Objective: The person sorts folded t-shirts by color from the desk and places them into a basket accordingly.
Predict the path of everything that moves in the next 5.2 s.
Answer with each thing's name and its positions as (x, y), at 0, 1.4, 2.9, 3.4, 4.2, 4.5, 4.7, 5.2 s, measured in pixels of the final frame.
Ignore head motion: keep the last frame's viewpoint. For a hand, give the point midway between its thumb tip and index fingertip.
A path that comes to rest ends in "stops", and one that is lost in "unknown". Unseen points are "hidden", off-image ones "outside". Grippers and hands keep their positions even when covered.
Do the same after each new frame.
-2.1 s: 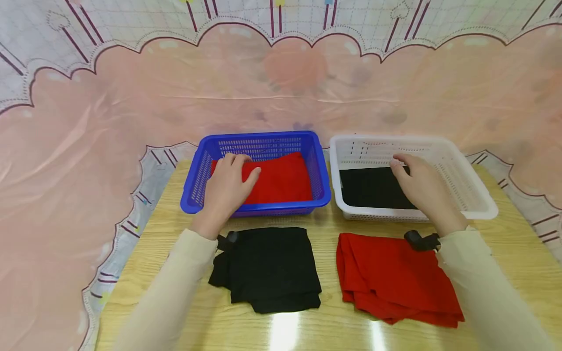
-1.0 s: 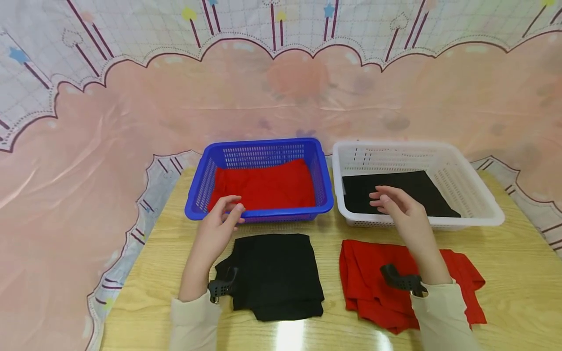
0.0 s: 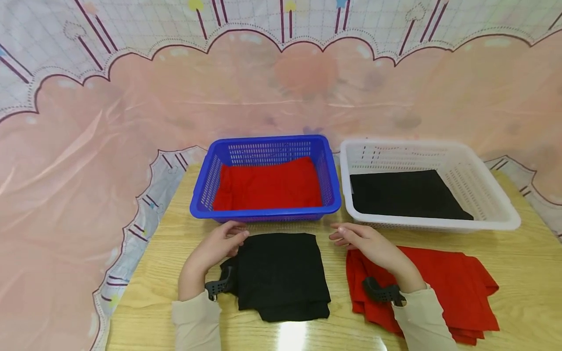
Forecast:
folded black t-shirt: (279, 275) (281, 275) (294, 260) (299, 259) (307, 244) (311, 235) (314, 226) (319, 216)
left hand: (241, 230) (247, 241) (264, 227) (262, 224) (257, 214) (258, 208) (257, 205) (259, 200)
right hand: (329, 229) (300, 244) (311, 237) (322, 232) (331, 215) (339, 209) (345, 205) (353, 201)

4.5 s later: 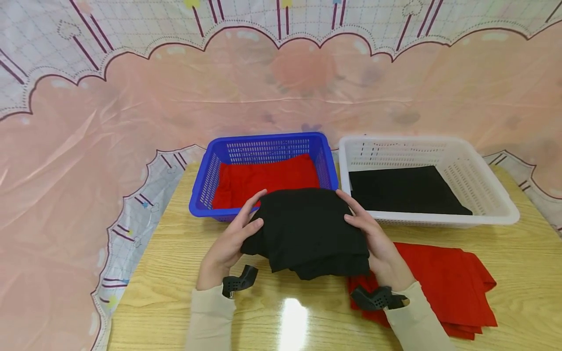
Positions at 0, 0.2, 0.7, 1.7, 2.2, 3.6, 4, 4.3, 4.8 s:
folded black t-shirt: (309, 231) (312, 222) (317, 212) (371, 196) (391, 201) (400, 187) (402, 180) (400, 177) (399, 173)
left hand: (257, 205) (256, 202) (258, 197) (324, 196) (343, 189) (356, 173) (358, 166) (356, 159) (357, 155)
right hand: (338, 205) (344, 201) (352, 197) (404, 184) (426, 186) (427, 171) (430, 166) unknown

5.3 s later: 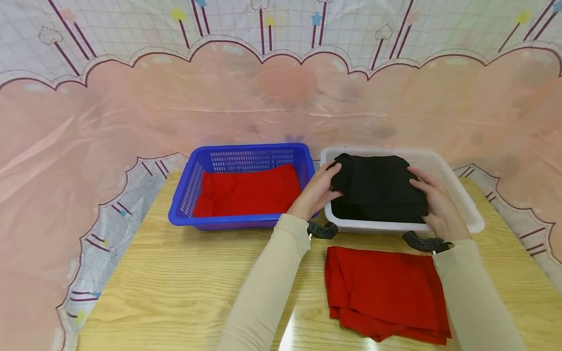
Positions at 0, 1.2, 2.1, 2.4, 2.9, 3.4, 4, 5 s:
folded black t-shirt: (378, 183) (379, 183) (378, 185) (378, 187) (379, 193) stops
left hand: (333, 160) (342, 164) (342, 164) (344, 163) (341, 159) (343, 161) (348, 176) (335, 213)
right hand: (404, 171) (402, 173) (402, 178) (403, 179) (415, 175) (429, 173) (436, 171) (460, 226)

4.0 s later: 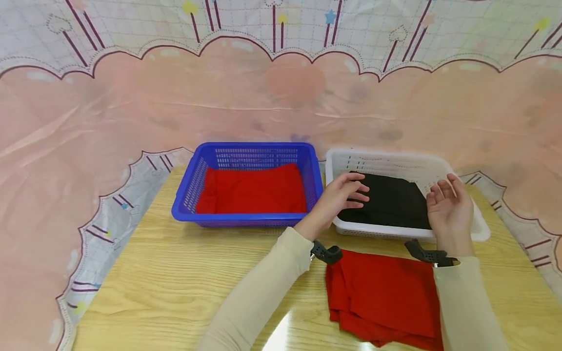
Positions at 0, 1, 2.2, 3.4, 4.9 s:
folded red t-shirt: (385, 295) (385, 295) (385, 295) (385, 295) (358, 296)
left hand: (355, 178) (342, 216) (312, 238) (313, 248) (318, 260)
right hand: (444, 177) (467, 234) (445, 252) (443, 250) (400, 249)

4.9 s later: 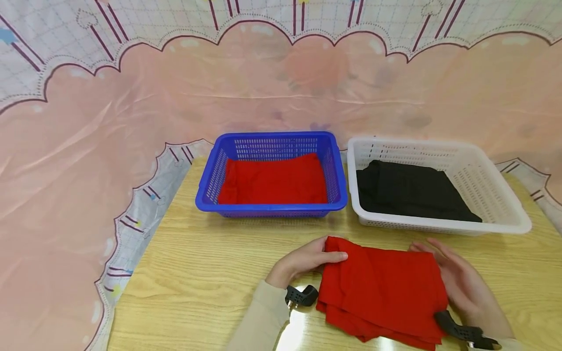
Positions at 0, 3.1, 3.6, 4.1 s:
folded red t-shirt: (383, 291) (361, 260) (364, 258) (359, 262)
left hand: (340, 253) (308, 231) (320, 248) (313, 240)

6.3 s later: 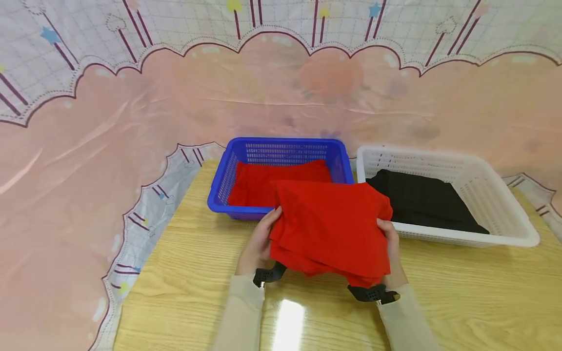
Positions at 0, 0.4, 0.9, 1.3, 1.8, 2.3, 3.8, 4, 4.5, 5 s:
folded red t-shirt: (331, 229) (326, 216) (318, 194) (310, 183) (305, 182) (302, 183) (297, 171) stops
left hand: (281, 208) (274, 200) (261, 188) (255, 182) (254, 182) (255, 182) (256, 161) (257, 161) (255, 161) (255, 166)

